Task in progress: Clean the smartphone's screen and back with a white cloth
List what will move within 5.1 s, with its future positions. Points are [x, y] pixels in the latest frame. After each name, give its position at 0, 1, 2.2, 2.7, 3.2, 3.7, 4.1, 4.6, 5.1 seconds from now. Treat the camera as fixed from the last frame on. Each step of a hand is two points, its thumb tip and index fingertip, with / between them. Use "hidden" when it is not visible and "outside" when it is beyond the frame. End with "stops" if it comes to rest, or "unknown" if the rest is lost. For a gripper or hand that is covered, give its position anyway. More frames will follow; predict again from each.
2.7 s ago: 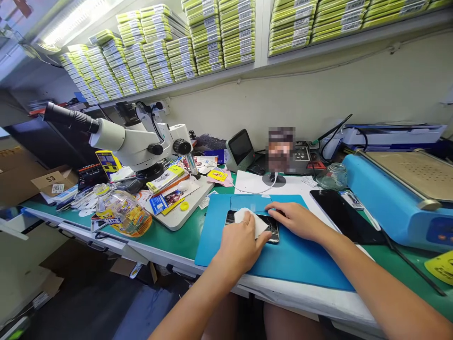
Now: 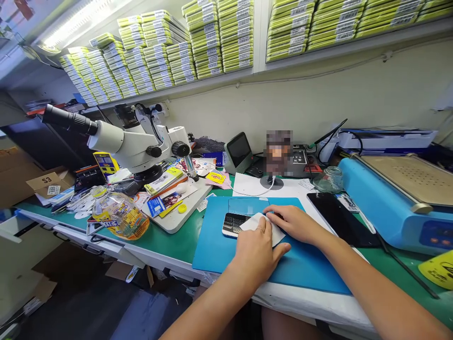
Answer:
white cleaning cloth: [260, 226] [229, 234] [235, 230] [242, 225] [242, 225] [253, 234] [270, 234] [242, 229] [239, 229]
left hand: [290, 242]/[270, 219] [238, 247]/[232, 229] [247, 241]/[235, 220] [253, 234]/[241, 215] [251, 234]/[241, 213] [267, 248]/[253, 222] [291, 250]/[270, 219] [250, 240]/[242, 218] [248, 241]/[236, 219]

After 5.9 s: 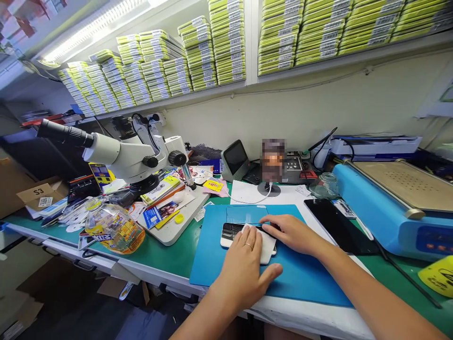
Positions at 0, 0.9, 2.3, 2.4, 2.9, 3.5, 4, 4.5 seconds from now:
white cleaning cloth: [263, 244] [262, 242] [269, 243] [268, 242] [263, 240] [270, 241] [274, 245] [254, 248]
left hand: [282, 265]/[261, 231] [279, 262]/[264, 232] [294, 265]/[271, 229] unknown

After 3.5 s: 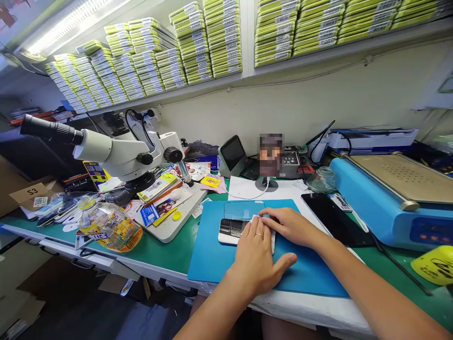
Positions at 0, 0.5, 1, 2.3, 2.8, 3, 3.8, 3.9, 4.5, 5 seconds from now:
white cleaning cloth: [268, 235] [271, 239] [253, 242] [261, 232] [265, 238] [262, 239] [216, 225] [223, 222] [223, 218] [217, 199]
left hand: [297, 255]/[267, 221] [301, 264]/[271, 227] [273, 265]/[252, 230] [290, 255]/[262, 222] [294, 269]/[266, 230] [286, 266]/[262, 229] [229, 208]/[229, 199] [232, 205]/[232, 196] [225, 214]/[226, 207] [210, 198]/[216, 190]
right hand: [261, 217]/[256, 217] [262, 217]/[256, 216] [262, 218]/[256, 216] [261, 218]/[256, 217] [262, 217]/[256, 217] [262, 215]/[257, 215] [258, 217]/[253, 197] [257, 217]/[252, 197] [261, 203]/[259, 206] [264, 214]/[257, 212]

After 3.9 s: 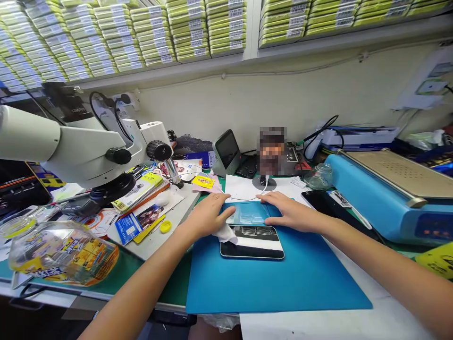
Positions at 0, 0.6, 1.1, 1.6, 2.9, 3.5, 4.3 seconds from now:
white cleaning cloth: [226, 232] [226, 228] [217, 203] stops
clear glass screen protector: [248, 212] [249, 213] [248, 219] [252, 228] [252, 237] stops
left hand: [233, 210]/[231, 198] [225, 221]/[224, 211] [206, 201]/[212, 192] [241, 232]/[248, 228] [243, 262]/[249, 222] [239, 260]/[243, 224] [239, 260]/[243, 226]
right hand: [262, 221]/[252, 198] [267, 207]/[263, 208] [273, 219]/[265, 218] [272, 236]/[261, 235] [275, 257]/[254, 225] stops

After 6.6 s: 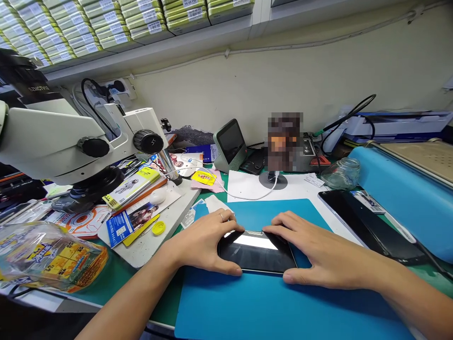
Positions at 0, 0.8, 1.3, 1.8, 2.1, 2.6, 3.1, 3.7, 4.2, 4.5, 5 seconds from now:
white cleaning cloth: [216, 204] [216, 204] [216, 204] [216, 204] [216, 204] [216, 204] [216, 204] [220, 211] [218, 218] [256, 250] [288, 244]
clear glass screen protector: [257, 251] [260, 250] [259, 248] [260, 248] [261, 247] [266, 250] [263, 248] [266, 253] stops
left hand: [243, 276]/[249, 232] [236, 277]/[238, 233] [232, 251]/[240, 228] [225, 238]/[238, 230] [228, 239]/[238, 231] [246, 242]/[246, 231] [276, 242]/[263, 233] [214, 214]/[215, 211] [210, 224]/[212, 228] [242, 274]/[249, 254] [301, 281]/[292, 243]
right hand: [286, 280]/[263, 234] [284, 271]/[265, 234] [287, 269]/[265, 222] [285, 267]/[264, 224] [283, 265]/[265, 226] [282, 255]/[268, 226] [304, 229]/[270, 221] [295, 223]/[269, 219] [293, 223]/[268, 220] [292, 223]/[267, 219] [285, 225]/[267, 218]

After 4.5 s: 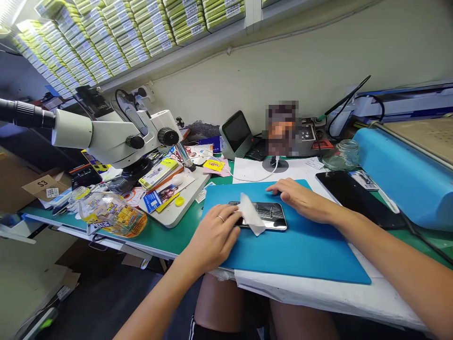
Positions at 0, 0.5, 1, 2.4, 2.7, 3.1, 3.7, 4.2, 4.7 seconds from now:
white cleaning cloth: [251, 214] [275, 210] [252, 216] [232, 218] [236, 212] [247, 215] [256, 220] [258, 209] [262, 209]
left hand: [239, 229]/[245, 217] [281, 233]/[279, 209] [264, 250]/[259, 217] [253, 246]/[239, 216] [262, 241]/[243, 211] [276, 248]/[255, 214] [298, 264]/[263, 218] [295, 238]/[265, 206] [301, 239]/[270, 206]
right hand: [278, 194]/[264, 195] [275, 197]/[264, 195] [278, 194]/[267, 193] [279, 226]/[263, 197] [274, 209]/[264, 196] [276, 202]/[263, 196] [277, 200]/[263, 196] stops

